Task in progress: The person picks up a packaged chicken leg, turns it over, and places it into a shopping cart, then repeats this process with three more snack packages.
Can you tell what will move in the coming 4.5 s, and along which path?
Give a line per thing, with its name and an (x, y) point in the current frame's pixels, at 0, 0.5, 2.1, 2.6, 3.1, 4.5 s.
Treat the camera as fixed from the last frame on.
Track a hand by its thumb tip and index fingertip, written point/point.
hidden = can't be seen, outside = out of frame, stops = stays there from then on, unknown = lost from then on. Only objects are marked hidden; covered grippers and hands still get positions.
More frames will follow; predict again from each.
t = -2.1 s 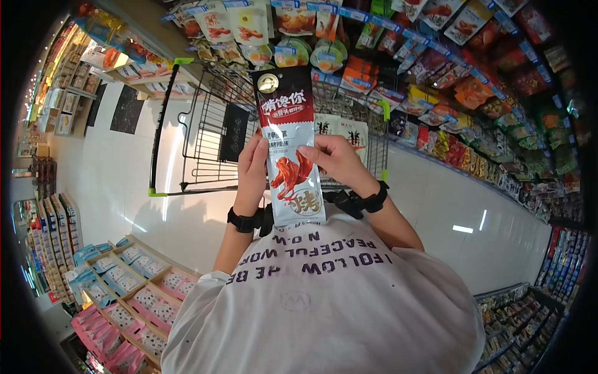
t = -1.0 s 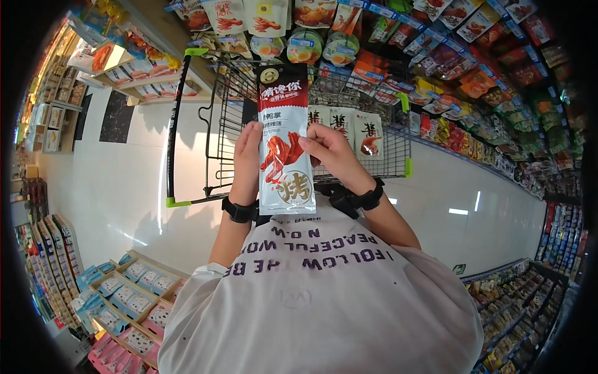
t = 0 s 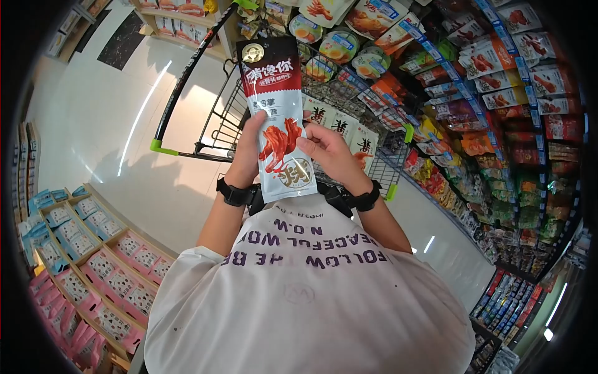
black, red and white duck feet snack packet: (278, 122) (328, 113) (314, 112) (304, 138) (307, 139) (344, 156)
left hand: (263, 104)/(294, 105) (319, 111)/(316, 92) (313, 113)/(316, 108) (296, 143)/(295, 141) (293, 138)/(292, 138) (427, 66)/(427, 70)
right hand: (300, 141)/(304, 146) (313, 152)/(320, 115) (324, 145)/(325, 135) (307, 139)/(308, 140) (311, 149)/(308, 151) (383, 207)/(383, 208)

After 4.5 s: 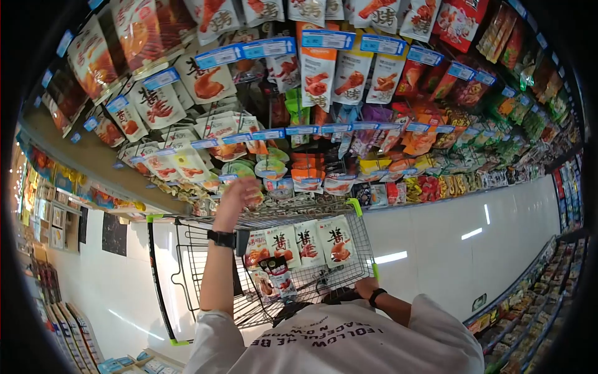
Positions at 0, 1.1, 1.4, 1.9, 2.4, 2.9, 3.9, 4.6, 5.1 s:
orange and white chicken leg packet: (318, 70) (319, 76) (291, 187) (221, 307) (210, 322) (309, 311) (390, 297) (399, 298) (395, 299)
left hand: (246, 184)/(255, 181) (308, 89)/(303, 89) (281, 188)/(280, 170) (228, 309)/(234, 300) (203, 308)/(212, 300) (283, 286)/(297, 277) (367, 268)/(370, 259) (376, 289)/(382, 279) (368, 301)/(374, 297)
right hand: (356, 290)/(359, 289) (314, 114)/(314, 107) (293, 225)/(288, 209) (242, 335)/(242, 322) (241, 346)/(239, 331) (332, 336)/(322, 317) (390, 324)/(377, 308) (397, 324)/(383, 309) (390, 323)/(376, 308)

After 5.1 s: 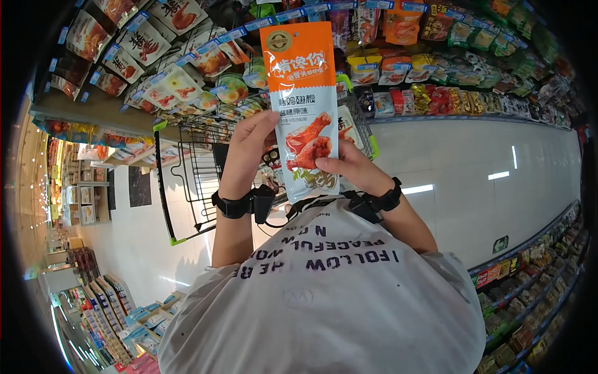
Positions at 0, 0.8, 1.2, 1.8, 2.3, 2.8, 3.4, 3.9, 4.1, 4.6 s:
orange and white chicken leg packet: (304, 112) (281, 101) (276, 105) (283, 114) (263, 119) (270, 133) (278, 144) (266, 140) (260, 138) (233, 149)
left hand: (272, 115)/(288, 119) (249, 111)/(266, 111) unknown
right hand: (318, 162)/(306, 146) (316, 137)/(293, 145) (316, 133)/(293, 141) (315, 160)/(284, 145) (294, 159)/(295, 139) (306, 168)/(288, 149) (309, 169)/(290, 153) (303, 167)/(284, 157) (298, 167)/(281, 159) (282, 162)/(260, 165)

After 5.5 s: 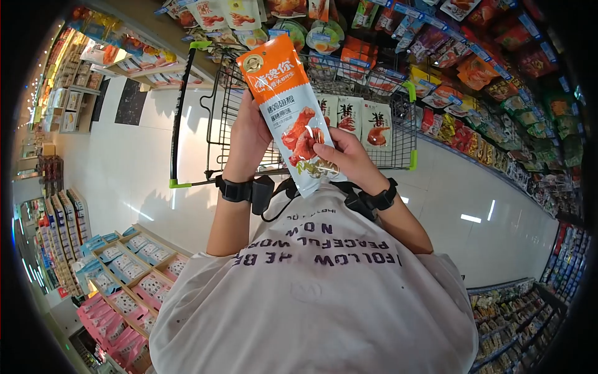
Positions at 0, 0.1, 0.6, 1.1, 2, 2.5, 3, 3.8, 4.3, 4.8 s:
orange and white chicken leg packet: (290, 115) (275, 114) (302, 83) (328, 130) (333, 130) stops
orange and white chicken leg packet: hidden hidden hidden hidden outside outside outside (325, 101) (223, 173) (232, 186)
left hand: (253, 93)/(276, 89) (245, 95)/(263, 92) (289, 86)/(294, 86) (325, 149)/(327, 140) (311, 100)/(310, 101) (357, 6)/(356, 1) outside (325, 89)/(329, 83) (189, 153)/(205, 154) (192, 162)/(211, 163)
right hand: (314, 147)/(309, 142) (298, 145)/(294, 141) (309, 104)/(311, 110) (332, 144)/(335, 147) (378, 164)/(378, 166) (450, 26)/(446, 25) outside (329, 141)/(325, 137) (233, 194)/(237, 199) (243, 193)/(250, 210)

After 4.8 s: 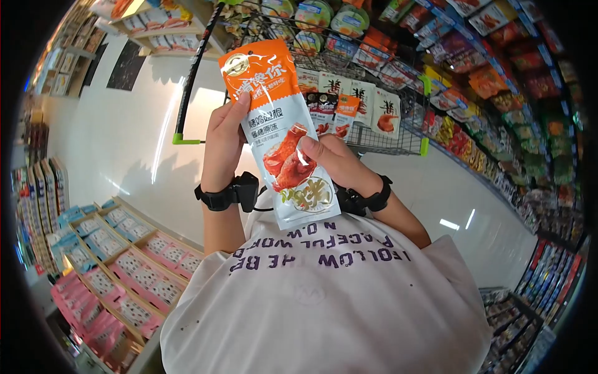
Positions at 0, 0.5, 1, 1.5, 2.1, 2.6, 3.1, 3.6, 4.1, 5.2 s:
orange and white chicken leg packet: (278, 134) (283, 118) (276, 114) (286, 116) (271, 103) (245, 81) (288, 87) (342, 79) (403, 64) (396, 76)
left hand: (241, 92)/(262, 100) (251, 90)/(275, 97) (234, 82)/(267, 78) (251, 75)/(277, 74) (230, 81)/(252, 85) (249, 86)/(257, 66) (249, 78)/(276, 74) (331, 53)/(339, 65) (407, 37)/(411, 49) (394, 48)/(400, 55)
right hand: (305, 137)/(297, 164) (318, 120)/(292, 141) (308, 109)/(278, 131) (310, 98)/(281, 108) (296, 102)/(274, 120) (268, 125)/(265, 83) (306, 122)/(302, 110) (374, 90)/(360, 100) (429, 96)/(414, 106) (422, 105)/(415, 121)

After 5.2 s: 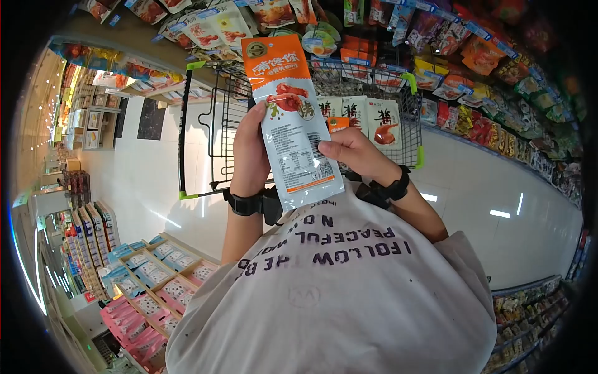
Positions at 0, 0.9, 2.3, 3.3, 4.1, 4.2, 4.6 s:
orange and white chicken leg packet: (292, 122) (322, 125) (316, 89) (345, 127) (332, 137) stops
left hand: (260, 106)/(281, 101) (281, 102)/(299, 101) (311, 106)/(316, 104) (337, 145)/(334, 142) (271, 174)/(269, 177) (271, 178)/(269, 183) (275, 181)/(270, 187)
right hand: (318, 147)/(327, 162) (346, 134)/(334, 146) (350, 108)/(349, 93) (343, 149)/(345, 154) (388, 169)/(392, 173) (387, 175)/(391, 179) (390, 206)/(395, 200)

